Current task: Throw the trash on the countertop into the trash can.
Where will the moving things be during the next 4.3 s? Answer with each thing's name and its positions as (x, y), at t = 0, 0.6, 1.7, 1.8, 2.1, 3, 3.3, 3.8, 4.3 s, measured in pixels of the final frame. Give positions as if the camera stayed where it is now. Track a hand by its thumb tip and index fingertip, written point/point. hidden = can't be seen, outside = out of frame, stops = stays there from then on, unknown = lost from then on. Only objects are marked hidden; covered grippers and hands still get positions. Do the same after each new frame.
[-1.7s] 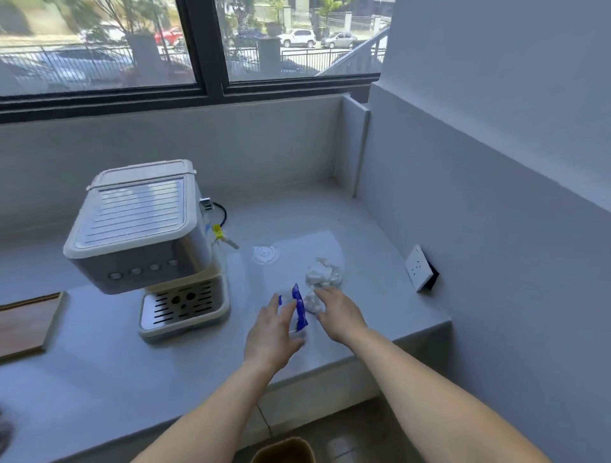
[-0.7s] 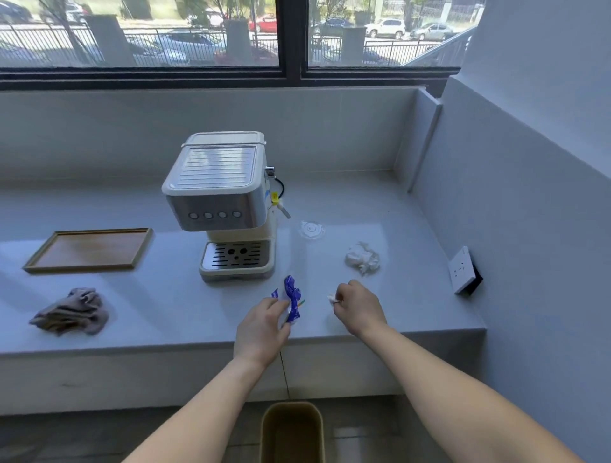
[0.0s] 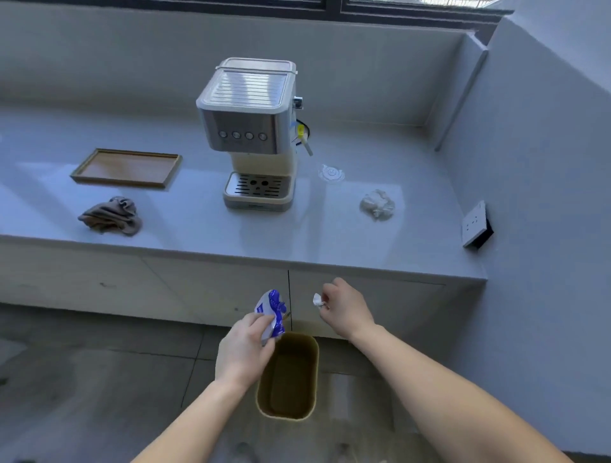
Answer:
blue and white wrapper: (272, 311) (274, 375) (285, 362) stops
small crumpled white tissue: (319, 300) (315, 354) (299, 363) stops
left hand: (273, 337)/(272, 314) (282, 390)/(274, 372) (284, 384)/(283, 362) (282, 382)/(281, 362) (279, 380)/(278, 361) (268, 329)/(267, 300) (277, 301)/(277, 269) (324, 231)/(327, 210) (332, 187)/(330, 174)
right hand: (322, 303)/(325, 305) (319, 351)/(320, 353) (301, 357)/(296, 351) (300, 358)/(297, 353) (297, 359)/(293, 352) (305, 337)/(303, 325) (321, 313)/(318, 295) (374, 242)/(371, 228) (367, 200)/(367, 186)

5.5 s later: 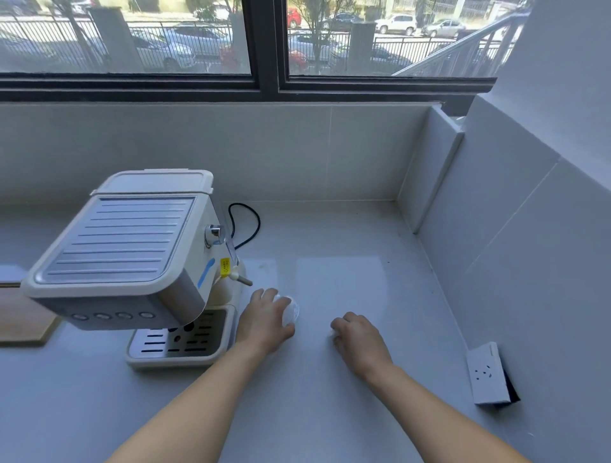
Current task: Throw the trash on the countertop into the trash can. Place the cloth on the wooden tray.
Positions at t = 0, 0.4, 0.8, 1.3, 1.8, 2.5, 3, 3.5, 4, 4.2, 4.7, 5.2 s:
large crumpled white tissue: hidden (335, 334) (331, 361) (292, 453) outside outside outside outside outside stops
clear plastic lid: (286, 309) (282, 325) (265, 350) (219, 447) outside outside outside outside outside outside stops
left hand: (291, 321)/(288, 299) (287, 342)/(283, 313) (267, 379)/(261, 345) outside/(207, 460) outside outside outside outside outside outside outside outside
right hand: (347, 336)/(341, 334) (337, 335)/(338, 337) (333, 368)/(332, 366) outside outside outside outside outside outside outside outside outside

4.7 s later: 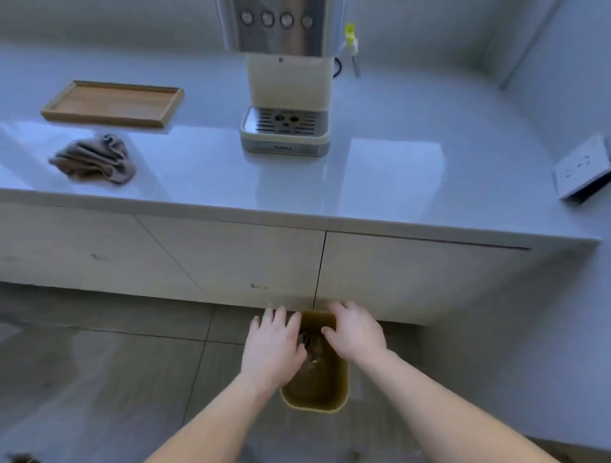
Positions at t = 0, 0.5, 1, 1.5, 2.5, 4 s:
gray-brown cloth: (95, 158) (95, 158) (95, 158) (95, 158) (95, 158) (103, 103)
left hand: (302, 337)/(298, 311) (300, 294)/(288, 248) (270, 201)/(227, 132) (138, 157)/(85, 75) (13, 138)/outside (85, 106)/(99, 95)
right hand: (321, 324)/(325, 303) (335, 276)/(343, 241) (335, 194)/(345, 147) (222, 150)/(233, 85) (63, 125)/(77, 90) (106, 97)/(105, 93)

